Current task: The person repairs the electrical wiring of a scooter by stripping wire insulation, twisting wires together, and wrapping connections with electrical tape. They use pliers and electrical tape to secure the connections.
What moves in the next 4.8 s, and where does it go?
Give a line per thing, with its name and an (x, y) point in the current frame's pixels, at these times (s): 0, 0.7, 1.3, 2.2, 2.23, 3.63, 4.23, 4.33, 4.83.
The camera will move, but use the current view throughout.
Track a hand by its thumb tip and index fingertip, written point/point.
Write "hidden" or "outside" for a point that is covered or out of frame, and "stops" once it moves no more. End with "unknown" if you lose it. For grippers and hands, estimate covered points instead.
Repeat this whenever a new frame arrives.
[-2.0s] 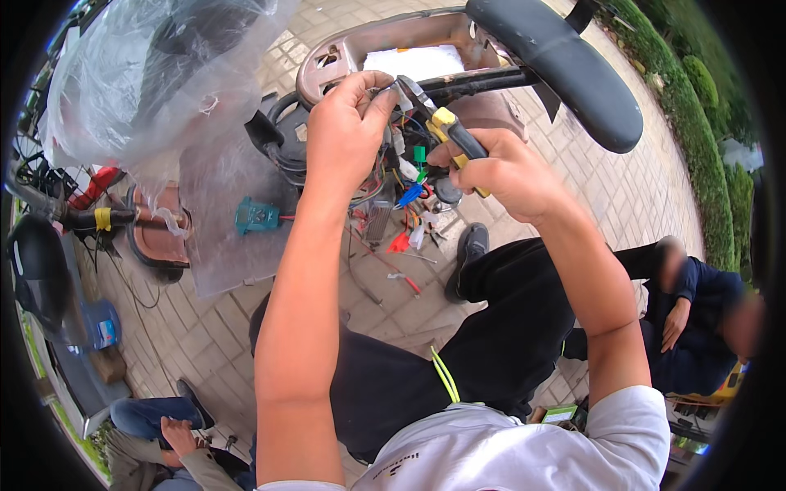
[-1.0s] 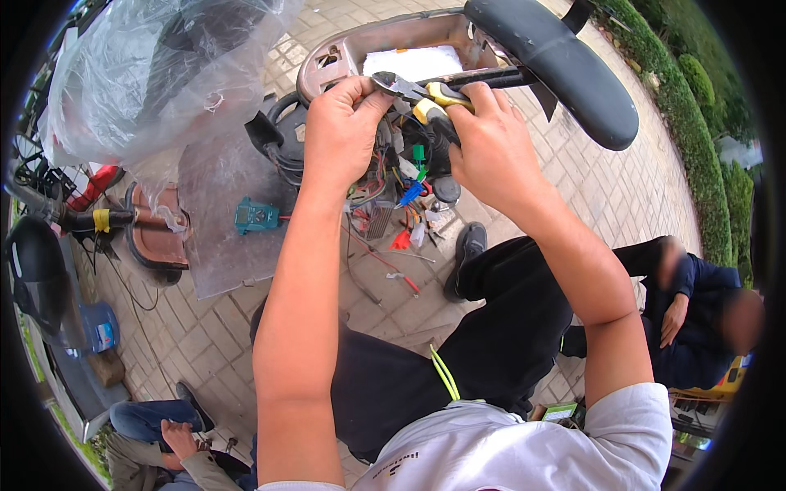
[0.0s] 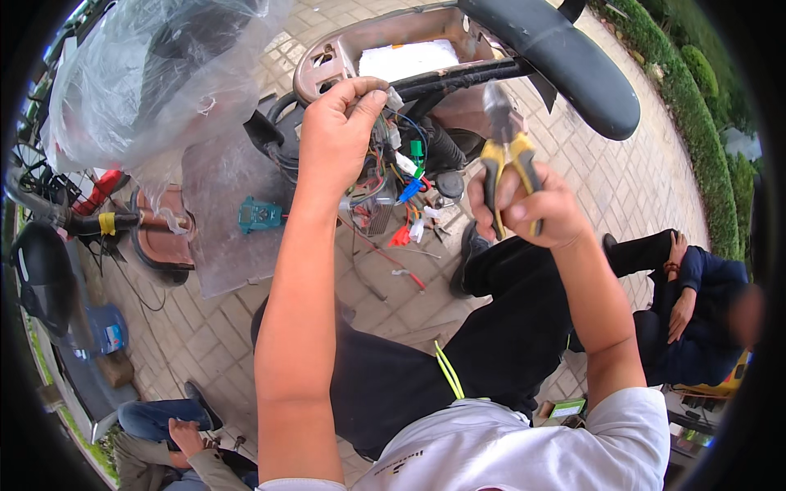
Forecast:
yellow and black pliers: (506, 153) (444, 146) (605, 51) stops
white connector with short wires: hidden (366, 178) (392, 194) (388, 192) (388, 191) (371, 96) hidden hidden hidden
left hand: (381, 94)/(383, 87) (350, 159)/(353, 132) (351, 171)/(366, 172) (368, 180)/(376, 189) (370, 181)/(377, 184) (367, 105)/(363, 80) (368, 103)/(367, 95) (370, 104)/(368, 96) (372, 111)/(372, 101)
right hand: (524, 218)/(500, 206) (462, 182)/(451, 148) (589, 94)/(597, 85) (393, 206)/(391, 189) (395, 206)/(393, 190) (390, 101)/(392, 98) (386, 109)/(392, 107) stops

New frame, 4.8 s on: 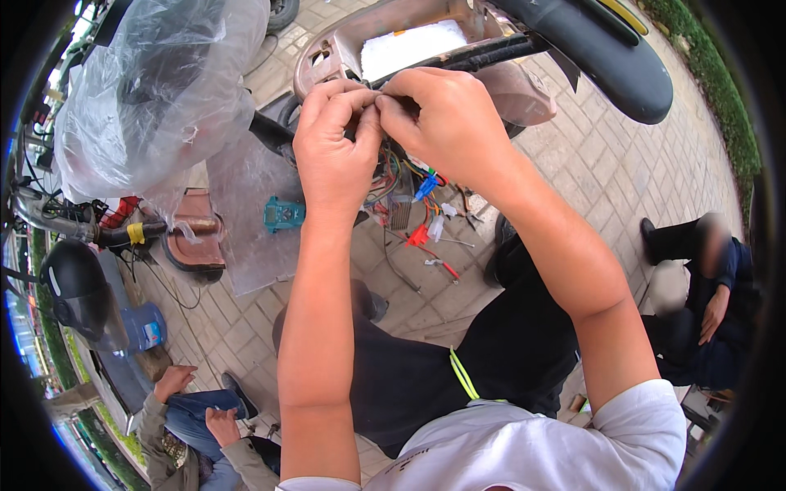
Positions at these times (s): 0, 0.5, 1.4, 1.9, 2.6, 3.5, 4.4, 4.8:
white connector with short wires: hidden hidden hidden hidden (387, 105) (376, 149) hidden hidden
left hand: (375, 107)/(373, 97) (381, 106)/(380, 97) (398, 129)/(384, 104) (389, 122)/(386, 104) (384, 109)/(391, 100) (372, 113)/(386, 99) (367, 127)/(378, 101) (369, 121)/(380, 101)
right hand: (383, 103)/(400, 104) (396, 94)/(399, 98) (394, 94)/(396, 111) (391, 93)/(390, 104) (391, 91)/(394, 87) (390, 106)/(389, 98) (386, 97)/(404, 98) (399, 104)/(401, 113)

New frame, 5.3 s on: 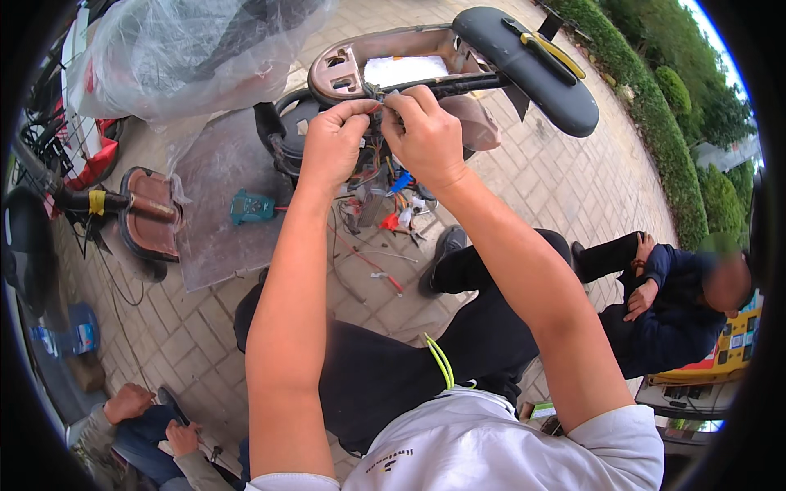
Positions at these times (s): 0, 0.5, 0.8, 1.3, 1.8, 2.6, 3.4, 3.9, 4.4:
white connector with short wires: hidden hidden hidden hidden hidden hidden hidden (363, 116) (337, 169)
left hand: (365, 117)/(377, 106) (367, 118)/(373, 106) (369, 117)/(380, 108) (371, 118)/(384, 107) (370, 119)/(378, 105) (372, 122)/(378, 107) (369, 123)/(380, 111) (360, 119)/(363, 114) (353, 113)/(356, 121)
right hand: (388, 111)/(391, 107) (390, 106)/(387, 114) (405, 99)/(404, 95) (386, 103)/(395, 105) (398, 103)/(399, 101) (403, 101)/(401, 100) (380, 103)/(395, 108) (390, 111)/(403, 94) (391, 111)/(396, 99)

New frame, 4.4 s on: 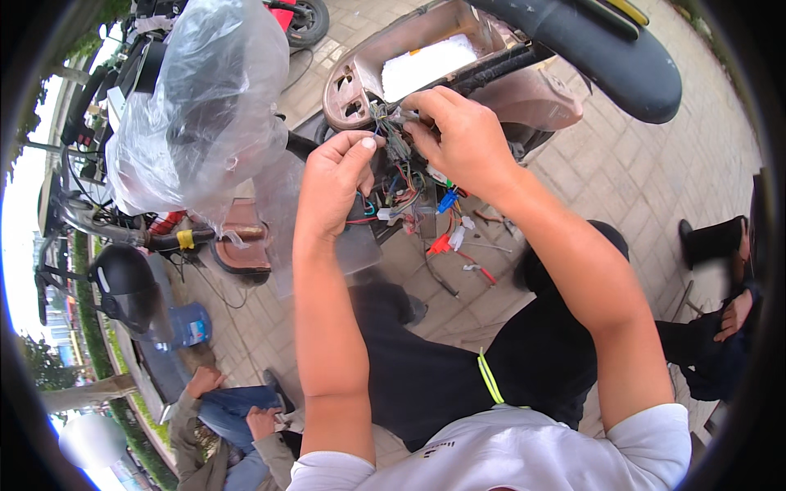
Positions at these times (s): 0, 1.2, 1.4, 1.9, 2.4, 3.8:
white connector with short wires: (367, 203) hidden hidden (354, 133) (328, 179) hidden
left hand: (370, 140)/(381, 144) (370, 123)/(370, 130) (366, 123)/(362, 131) (353, 128)/(357, 138) (341, 122)/(354, 123) (376, 127)/(380, 140)
right hand: (411, 127)/(412, 111) (402, 143)/(397, 130) (392, 123)/(388, 119) (384, 101)/(381, 95) (392, 156)/(375, 131) (160, 62)/(155, 48)

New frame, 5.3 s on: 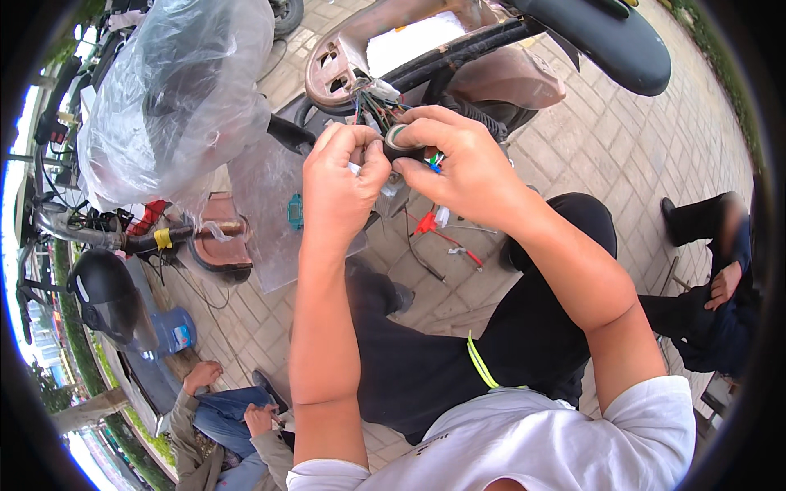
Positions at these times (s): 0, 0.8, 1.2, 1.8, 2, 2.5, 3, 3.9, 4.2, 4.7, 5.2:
roll of black electrical tape: (403, 141) (380, 131) (358, 124) (352, 129) (355, 128) (361, 130) (364, 127) (348, 114) (349, 118) (352, 99) (344, 119)
white connector with short wires: (354, 168) (325, 140) (328, 121) (329, 146) (329, 146) (337, 138) (339, 138) (306, 144) (292, 142) stops
left hand: (378, 147)/(373, 142) (317, 119)/(324, 117) (315, 116)/(320, 109) (328, 129)/(338, 120) (329, 131)/(338, 120) (333, 136)/(346, 122) (334, 136)/(343, 120) (330, 117)/(323, 118) (318, 114)/(320, 119) (333, 133)/(327, 129) (318, 114)/(318, 118)
right hand: (404, 166)/(401, 141) (384, 135)/(380, 129) (359, 129)/(361, 125) (357, 134)/(355, 130) (360, 135)/(358, 130) (370, 134)/(360, 128) (374, 123)/(366, 118) (364, 114)/(370, 106) (345, 135)/(368, 129) (346, 93)/(376, 91) (349, 139)/(363, 132)

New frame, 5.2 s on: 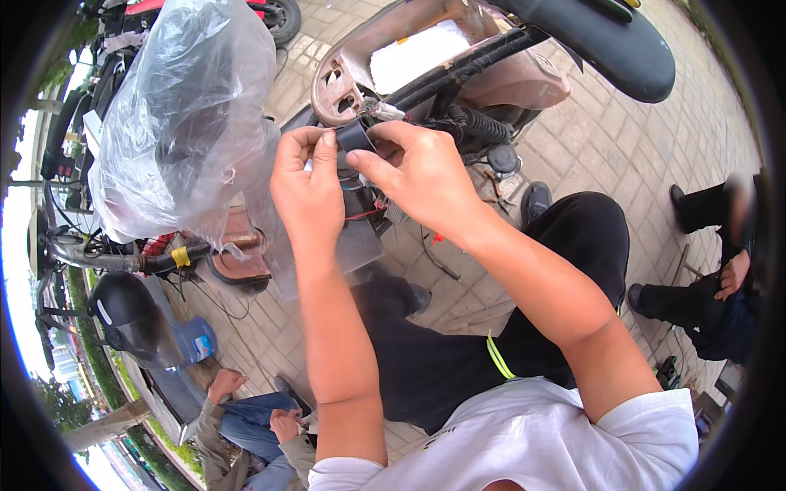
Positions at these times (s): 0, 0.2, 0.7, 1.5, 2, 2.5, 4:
roll of black electrical tape: (354, 140) (357, 142) (375, 137) (342, 127) (369, 134) (342, 125) (351, 116)
left hand: (327, 136)/(328, 139) (328, 138)/(326, 143) (339, 144)/(338, 142) (344, 136)/(338, 134) (332, 132)/(334, 137) (360, 155)/(356, 146) (344, 114)/(352, 115)
right hand: (360, 161)/(373, 150) (360, 155)/(372, 147) (374, 142)/(382, 146) (361, 124)/(373, 127) (359, 146)/(368, 146) (336, 111)/(367, 116) (380, 146)/(380, 133)

